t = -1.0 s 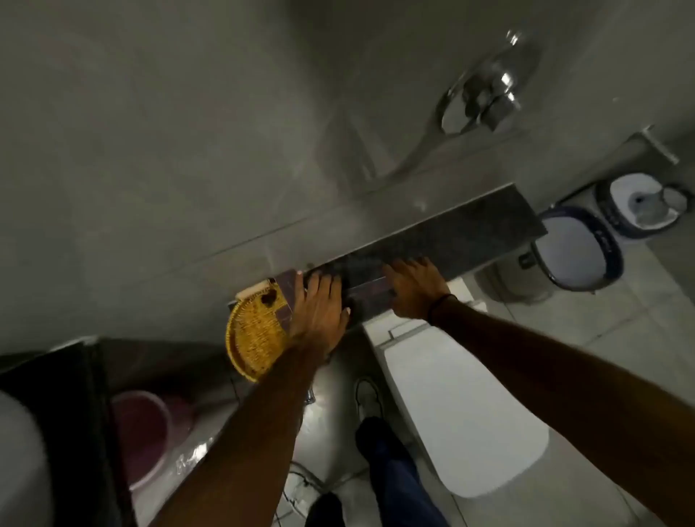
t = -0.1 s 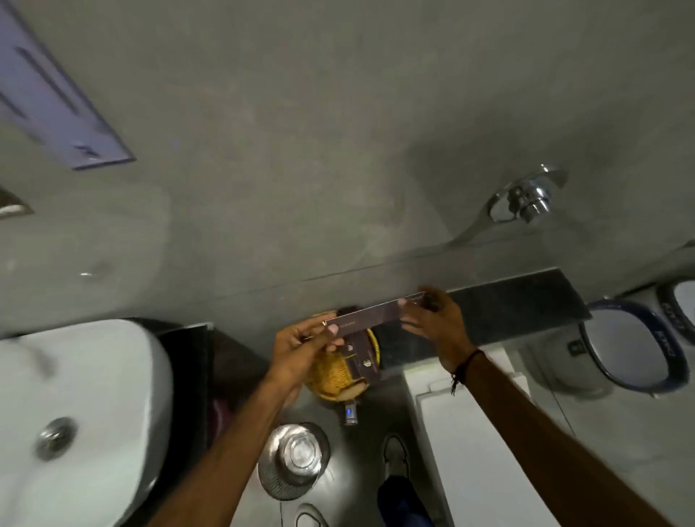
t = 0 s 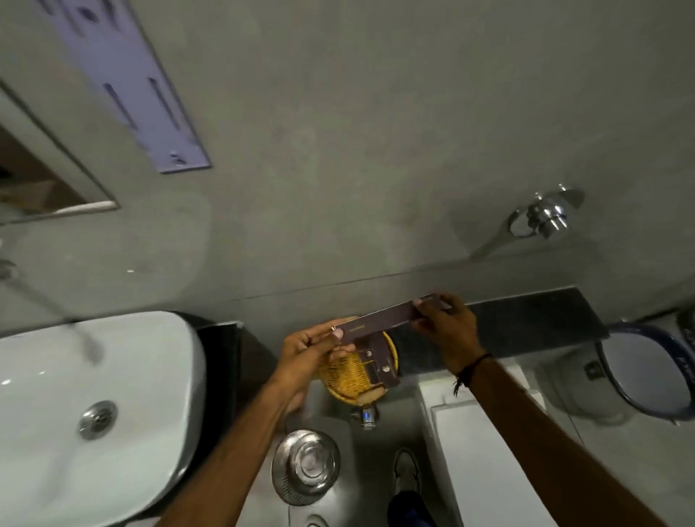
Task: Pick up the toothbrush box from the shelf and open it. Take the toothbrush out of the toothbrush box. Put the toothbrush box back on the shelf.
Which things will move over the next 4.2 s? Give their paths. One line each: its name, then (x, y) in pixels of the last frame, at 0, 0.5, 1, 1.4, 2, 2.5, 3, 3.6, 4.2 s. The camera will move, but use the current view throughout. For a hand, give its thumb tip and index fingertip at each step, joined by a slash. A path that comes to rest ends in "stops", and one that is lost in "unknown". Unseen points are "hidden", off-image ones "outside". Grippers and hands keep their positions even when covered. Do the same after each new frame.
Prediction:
long brown toothbrush box: (382, 319) (367, 282) (333, 255) (437, 207) (362, 385) (325, 402) (319, 415) (307, 472) (307, 472)
white toothbrush with small toothpaste tube: hidden hidden (279, 342) (271, 321) (270, 331) (270, 343) (266, 351) (281, 358) (323, 355)
left hand: (343, 334)/(346, 321) (287, 356)/(295, 335) (267, 341)/(286, 351) (248, 333)/(255, 341) (241, 339)/(242, 349) (241, 349)/(245, 358) (239, 358)/(244, 364) (251, 359)/(253, 370) (305, 348)/(306, 352)
right hand: (417, 307)/(427, 297) (369, 268)/(392, 248) (282, 254)/(300, 208) (466, 185)/(486, 170) (301, 392)/(308, 414) (303, 445)/(309, 417) (296, 460)/(298, 434) (305, 394)/(319, 391) (349, 367)/(342, 356)

